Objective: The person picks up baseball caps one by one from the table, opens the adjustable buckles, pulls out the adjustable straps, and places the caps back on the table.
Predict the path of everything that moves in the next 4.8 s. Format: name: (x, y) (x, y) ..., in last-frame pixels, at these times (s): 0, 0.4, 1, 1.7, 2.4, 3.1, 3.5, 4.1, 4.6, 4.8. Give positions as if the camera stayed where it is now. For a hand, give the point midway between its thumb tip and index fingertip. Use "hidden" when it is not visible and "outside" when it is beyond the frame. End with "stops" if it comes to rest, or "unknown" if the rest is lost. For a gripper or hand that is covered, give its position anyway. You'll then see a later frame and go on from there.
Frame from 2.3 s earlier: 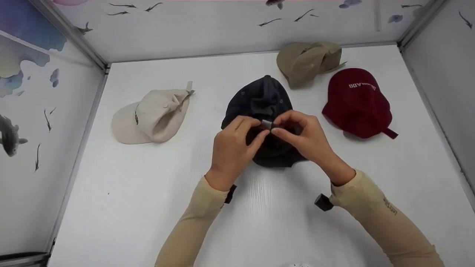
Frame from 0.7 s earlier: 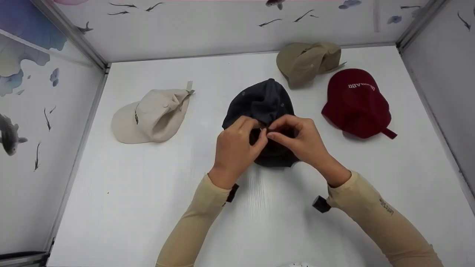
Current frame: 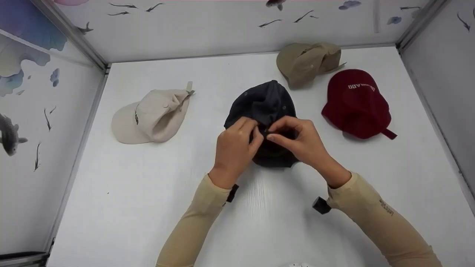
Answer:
left hand: (262, 130) (265, 131) (265, 126) (265, 129) (261, 128) (256, 127) stops
right hand: (272, 136) (276, 133) (278, 131) (281, 134) (282, 135) (282, 137) (283, 137) (286, 138) stops

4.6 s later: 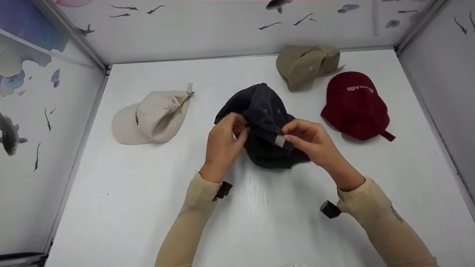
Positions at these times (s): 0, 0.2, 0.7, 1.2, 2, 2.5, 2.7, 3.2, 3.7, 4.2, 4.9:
navy baseball cap: (257, 112) (258, 113) (257, 112) (257, 110) (256, 112) (257, 114) (258, 113) (258, 117) (256, 125) (262, 134) (268, 155)
left hand: (250, 127) (253, 127) (264, 129) (272, 137) (266, 137) (259, 132) (255, 130) (244, 123) (239, 116) (241, 121) (252, 131)
right hand: (287, 137) (287, 137) (285, 136) (287, 134) (290, 133) (293, 132) (293, 132) (296, 132) (297, 132) (294, 132) (274, 140)

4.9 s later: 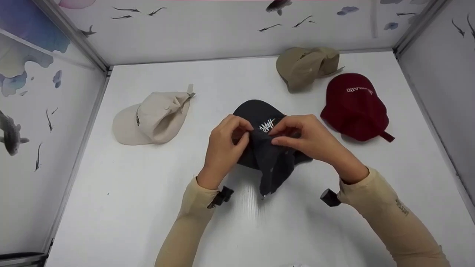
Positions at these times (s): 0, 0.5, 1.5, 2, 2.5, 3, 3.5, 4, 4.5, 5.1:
navy baseball cap: (269, 154) (263, 150) (217, 114) (216, 107) (215, 106) (212, 107) (212, 97) (216, 96) stops
left hand: (253, 131) (238, 130) (178, 129) (210, 136) (210, 125) (202, 130) (197, 141) (208, 140) (228, 144) (240, 146)
right hand: (275, 140) (277, 132) (218, 95) (218, 87) (223, 86) (224, 91) (233, 93) (272, 100) (291, 120) (344, 112)

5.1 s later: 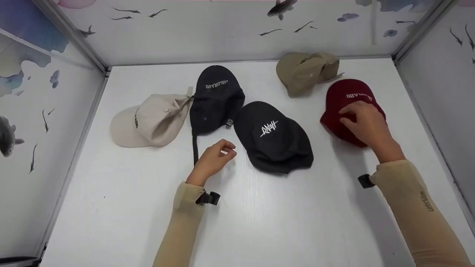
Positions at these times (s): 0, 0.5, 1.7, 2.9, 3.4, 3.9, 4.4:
dark red baseball cap: (353, 112) (352, 113) (348, 115) (304, 115) (284, 122) (278, 125) (278, 128)
left hand: (239, 151) (240, 152) (244, 154) (259, 142) (270, 138) (267, 138) (266, 135)
right hand: (343, 118) (371, 124) (368, 102) (327, 92) (294, 97) (287, 99) (289, 101)

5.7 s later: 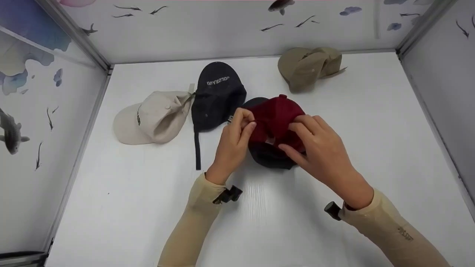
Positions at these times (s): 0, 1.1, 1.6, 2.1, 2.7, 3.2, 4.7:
dark red baseball cap: (276, 122) (276, 122) (275, 121) (270, 116) (269, 115) (269, 115) (273, 122)
left hand: (258, 123) (259, 124) (261, 124) (273, 137) (274, 137) (269, 135) (267, 132)

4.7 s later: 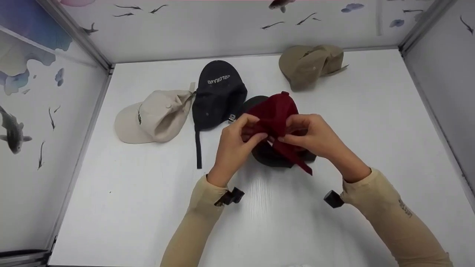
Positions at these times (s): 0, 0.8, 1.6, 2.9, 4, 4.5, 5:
dark red baseball cap: (273, 120) (272, 120) (270, 122) (268, 123) (279, 150) (296, 146) (356, 132)
left hand: (267, 130) (263, 130) (252, 128) (241, 121) (256, 152) (259, 157) (257, 159)
right hand: (284, 137) (291, 138) (292, 141) (301, 142) (298, 134) (334, 122) (386, 114)

